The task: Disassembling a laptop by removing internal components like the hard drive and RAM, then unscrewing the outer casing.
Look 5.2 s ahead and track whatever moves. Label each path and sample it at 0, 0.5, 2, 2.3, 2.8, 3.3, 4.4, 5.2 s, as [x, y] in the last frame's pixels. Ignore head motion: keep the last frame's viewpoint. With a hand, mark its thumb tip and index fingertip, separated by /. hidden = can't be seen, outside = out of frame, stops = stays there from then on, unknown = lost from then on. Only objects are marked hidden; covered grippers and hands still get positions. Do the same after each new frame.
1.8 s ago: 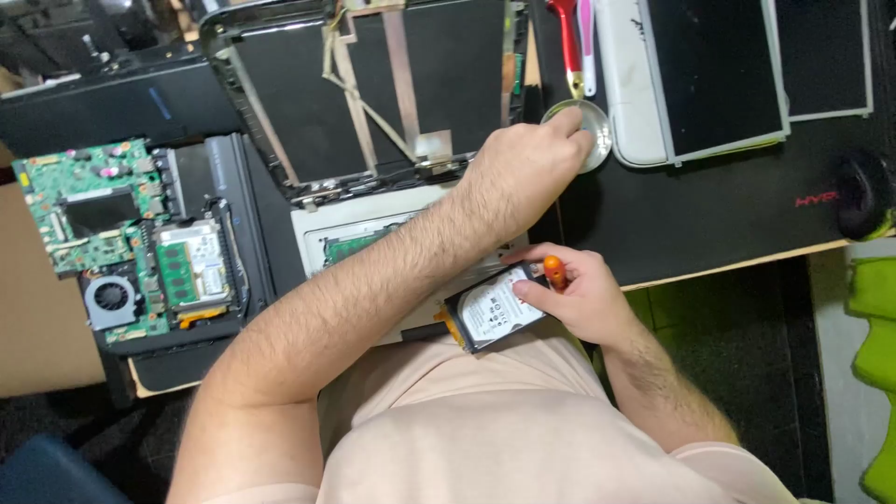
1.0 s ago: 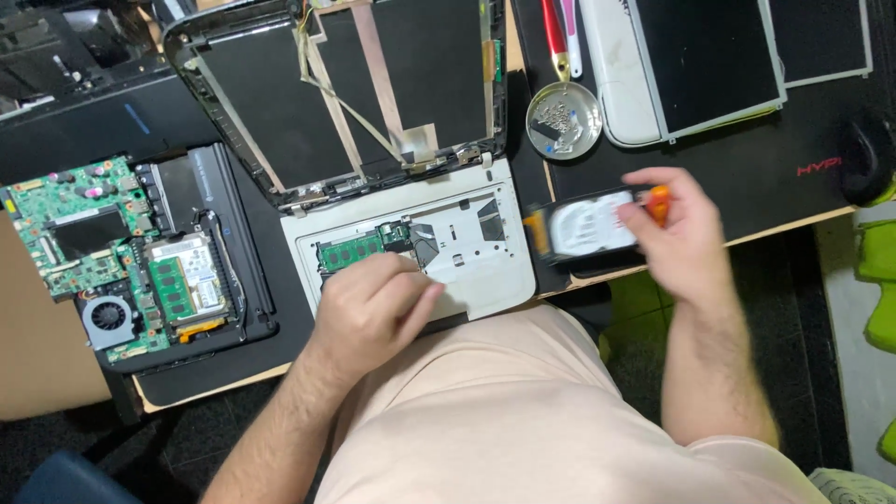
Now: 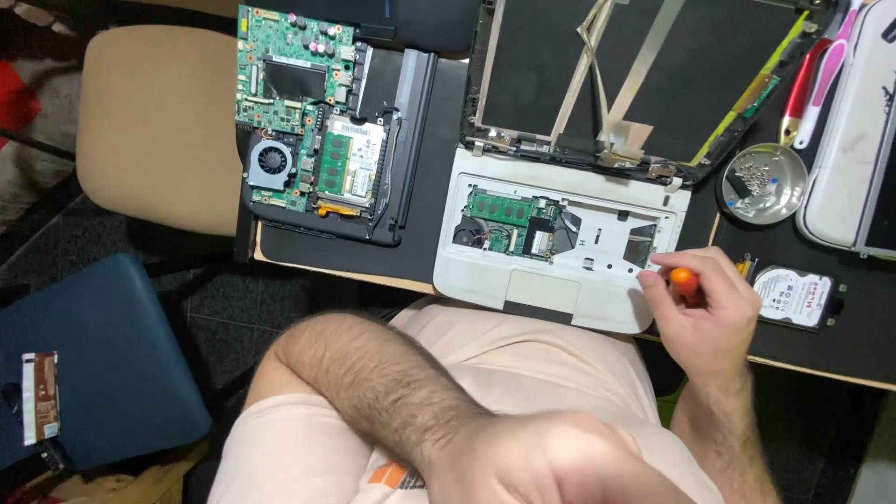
red and orange screwdriver: [683, 283] [613, 269] [521, 220] [539, 228] [552, 239] [561, 233] [569, 240] [571, 228]
left hand: [626, 464]/[660, 480] [592, 445]/[630, 442] [503, 136]/[482, 72] [476, 128]/[484, 72] [470, 127]/[479, 62] [495, 145]/[469, 55] [560, 153]/[479, 34] [552, 152]/[500, 32]
right hand: [646, 267]/[656, 261] [610, 257]/[600, 243] [549, 214]/[523, 175] [563, 227]/[540, 181] [563, 247]/[558, 189] [567, 245]/[568, 187] [578, 251]/[577, 192] [576, 232]/[578, 180]

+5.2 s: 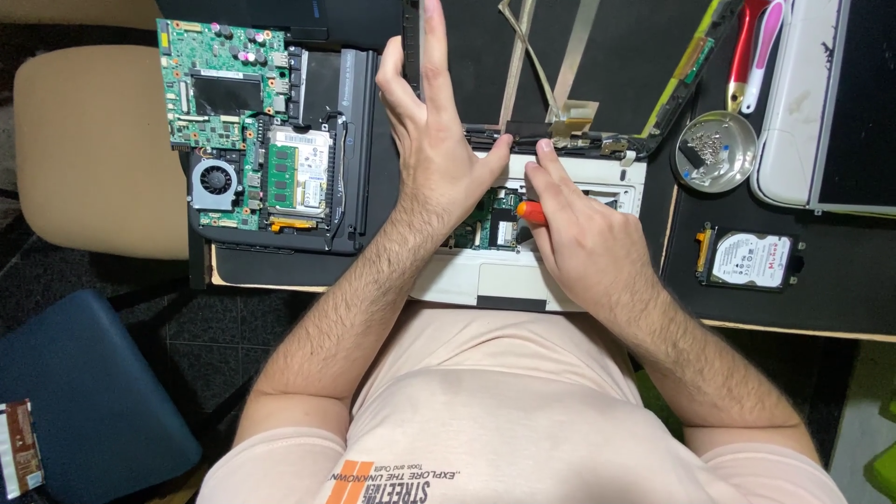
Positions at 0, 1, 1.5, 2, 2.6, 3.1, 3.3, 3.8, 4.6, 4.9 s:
red and orange screwdriver: [532, 213] [538, 206] [518, 210] [509, 209] [517, 221] [510, 213] [510, 213] [535, 241] [707, 232] [690, 219]
left hand: [506, 137]/[430, 18] [503, 137]/[426, 21] [505, 137]/[427, 22] [506, 137]/[431, 24] [476, 136]/[391, 34] [426, 129]/[377, 34] [425, 118]/[371, 26] [379, 152]/[333, 90] [430, 229]/[432, 225] [434, 233]/[431, 228]
right hand: [538, 216]/[533, 164] [544, 213]/[539, 168] [527, 214]/[532, 173] [514, 213]/[528, 186] [527, 233]/[528, 207] [529, 223]/[530, 206] [525, 226]/[526, 206] [538, 251]/[532, 226] [702, 228]/[701, 210] [675, 219]/[732, 192]

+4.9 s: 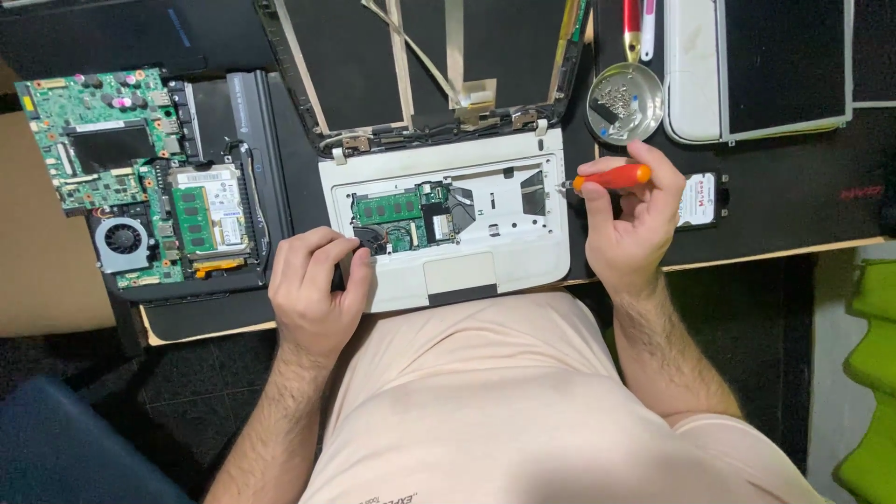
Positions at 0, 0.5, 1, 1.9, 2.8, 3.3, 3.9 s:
red and orange screwdriver: [603, 179] [586, 153] [584, 150] [586, 159] [581, 153] stops
right hand: [590, 182]/[635, 145] [571, 152]/[624, 126] [560, 145]/[611, 127] [596, 155]/[618, 136] [601, 137]/[600, 128] [621, 122]/[581, 127] [610, 126]/[589, 130]

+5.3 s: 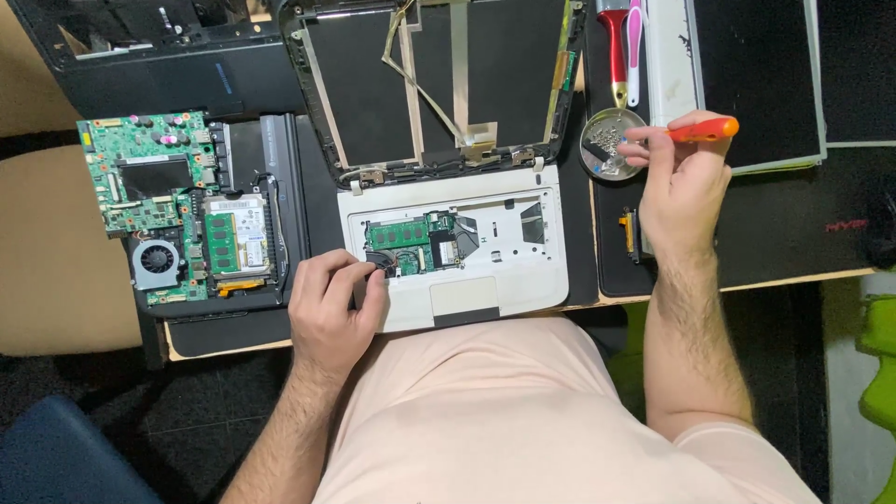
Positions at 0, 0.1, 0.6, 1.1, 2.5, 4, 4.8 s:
red and orange screwdriver: [682, 134] [677, 148] [591, 249] [581, 257] [578, 269] [580, 255] [580, 249]
right hand: [666, 129]/[673, 131] [660, 140]/[659, 143] [563, 255]/[600, 231] [557, 258]/[583, 241] [596, 258]/[577, 263] [591, 257]/[577, 246] [606, 240]/[569, 236]

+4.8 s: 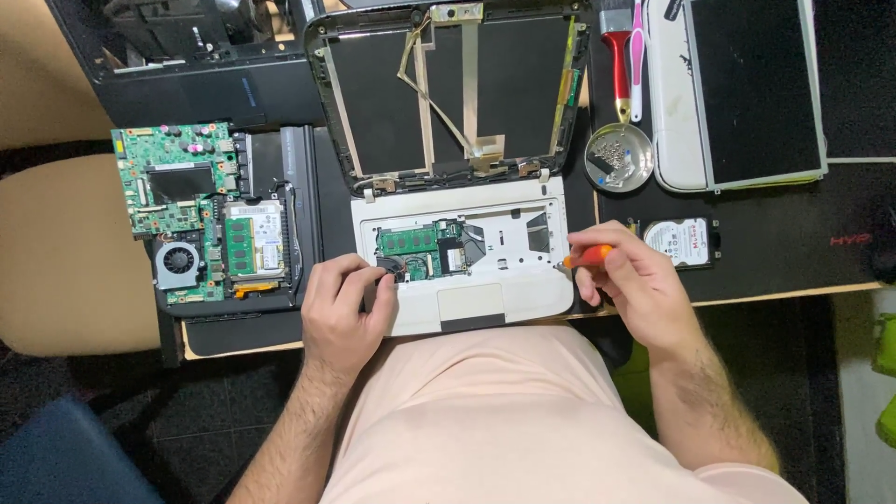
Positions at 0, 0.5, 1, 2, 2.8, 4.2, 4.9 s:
red and orange screwdriver: [584, 258] [588, 259] [635, 231] [641, 164] [402, 216] [374, 208] [375, 203]
left hand: [385, 272]/[382, 273] [385, 273]/[382, 273] [385, 273]/[381, 273] [361, 281]/[373, 268] [374, 282]/[368, 260] stops
right hand: [609, 249]/[573, 245] [585, 262]/[584, 246] [697, 226]/[649, 202] [612, 156]/[615, 164] [395, 227]/[400, 191] [368, 220]/[373, 181] [364, 212]/[363, 188]

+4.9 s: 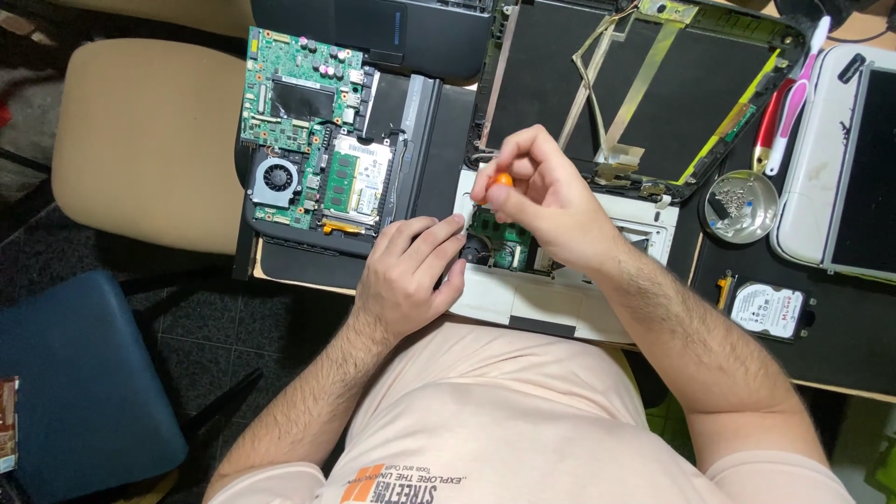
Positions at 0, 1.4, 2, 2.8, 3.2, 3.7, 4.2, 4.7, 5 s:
red and orange screwdriver: [500, 183] [489, 183] [501, 175] [846, 221] [849, 217] [604, 277] [581, 283] [586, 291] [586, 279]
left hand: [464, 255]/[466, 238] [465, 274]/[463, 241] [467, 259]/[461, 238] stops
right hand: [488, 190]/[491, 164] [496, 178]/[480, 153] [492, 180]/[478, 147] [804, 196]/[811, 201] [829, 199]/[827, 200] [572, 283]/[626, 255] [570, 285]/[584, 266] [574, 304]/[594, 290] [612, 275]/[582, 260]

